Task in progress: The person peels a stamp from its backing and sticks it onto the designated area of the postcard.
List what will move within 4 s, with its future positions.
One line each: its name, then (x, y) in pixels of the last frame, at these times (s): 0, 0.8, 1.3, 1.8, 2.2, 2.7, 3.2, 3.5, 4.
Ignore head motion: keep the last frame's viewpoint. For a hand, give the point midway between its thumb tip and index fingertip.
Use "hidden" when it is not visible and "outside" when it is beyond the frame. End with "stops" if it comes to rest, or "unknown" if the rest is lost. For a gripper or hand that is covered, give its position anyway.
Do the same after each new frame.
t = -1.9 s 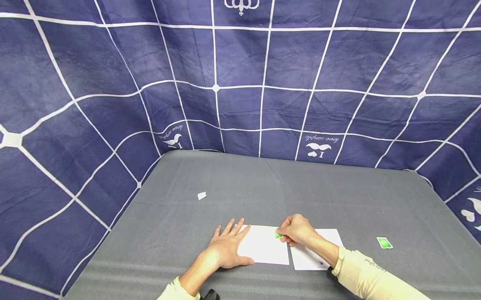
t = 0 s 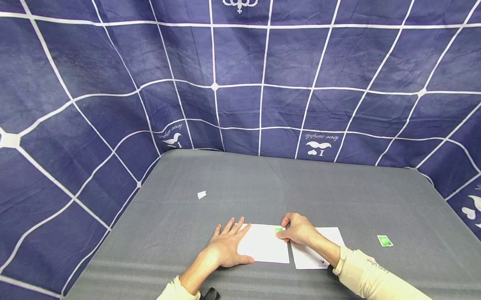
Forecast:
right hand: (279, 236) (280, 233) (282, 227) (282, 224) (281, 224) stops

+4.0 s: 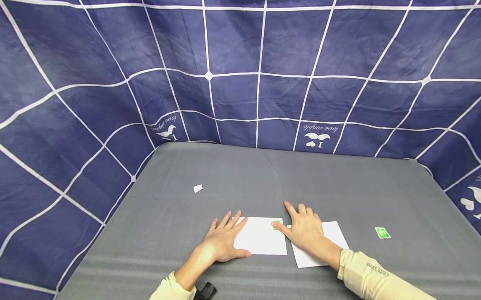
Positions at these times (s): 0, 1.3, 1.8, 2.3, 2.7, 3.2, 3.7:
right hand: (277, 216) (279, 212) (280, 211) (280, 211) stops

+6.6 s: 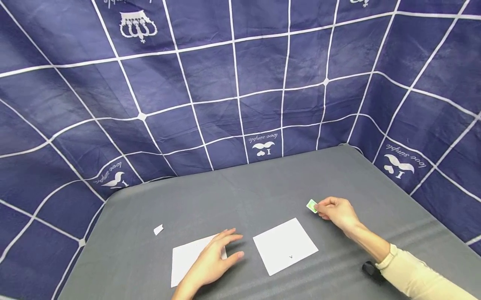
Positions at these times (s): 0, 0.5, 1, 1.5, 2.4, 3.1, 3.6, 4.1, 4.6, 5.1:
green postage stamp: (313, 206) (274, 237) (270, 236) (266, 234) (262, 230) (258, 227) stops
left hand: (241, 248) (271, 238) (266, 238) (264, 237) (259, 232) (253, 226) (254, 230) stops
right hand: (315, 211) (277, 241) (270, 238) (268, 238) (265, 236) (260, 230) (262, 229) (260, 231) (260, 228) (256, 233)

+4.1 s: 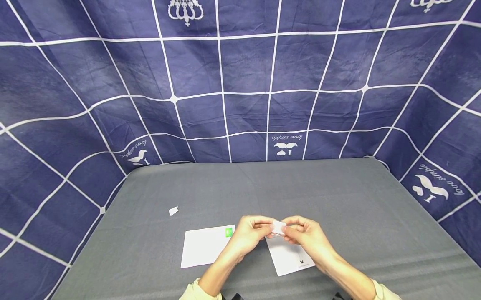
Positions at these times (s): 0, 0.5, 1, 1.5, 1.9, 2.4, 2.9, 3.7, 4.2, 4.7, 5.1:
green postage stamp: (278, 227) (279, 223) (278, 223) (280, 226) (280, 229) (278, 229) (277, 227) (263, 213) stops
left hand: (274, 229) (273, 226) (274, 228) (273, 228) (273, 230) (272, 230) (272, 229) (261, 220) (259, 219) (262, 221) (263, 218)
right hand: (280, 230) (282, 227) (279, 231) (276, 231) (274, 234) (275, 233) (273, 232) (262, 220) (260, 218) (263, 217) (264, 217)

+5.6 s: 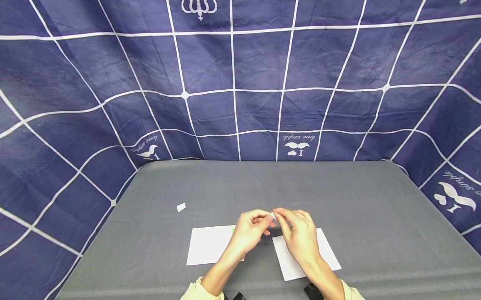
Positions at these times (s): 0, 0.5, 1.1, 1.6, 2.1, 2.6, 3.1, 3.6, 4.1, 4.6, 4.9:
green postage stamp: (274, 215) (274, 215) (275, 215) (276, 215) (278, 214) (279, 214) (280, 213) (281, 213) stops
right hand: (274, 216) (275, 215) (276, 214) (277, 213) (279, 212) (279, 212) (280, 211) (281, 210) stops

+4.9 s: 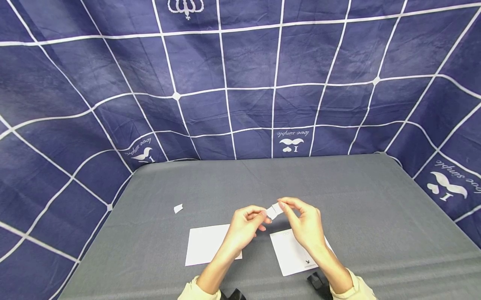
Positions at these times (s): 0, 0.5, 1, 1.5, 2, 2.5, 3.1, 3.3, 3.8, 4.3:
white stamp backing paper: (271, 212) (271, 212) (266, 208) (215, 194) (185, 206) (179, 209) stops
left hand: (266, 216) (265, 216) (259, 212) (207, 198) (174, 208) (168, 212) (185, 200) (216, 197) (272, 216) (269, 215)
right hand: (278, 205) (279, 204) (280, 203) (279, 204) (280, 204) (279, 204) (279, 205) (279, 205) (273, 210) (270, 211)

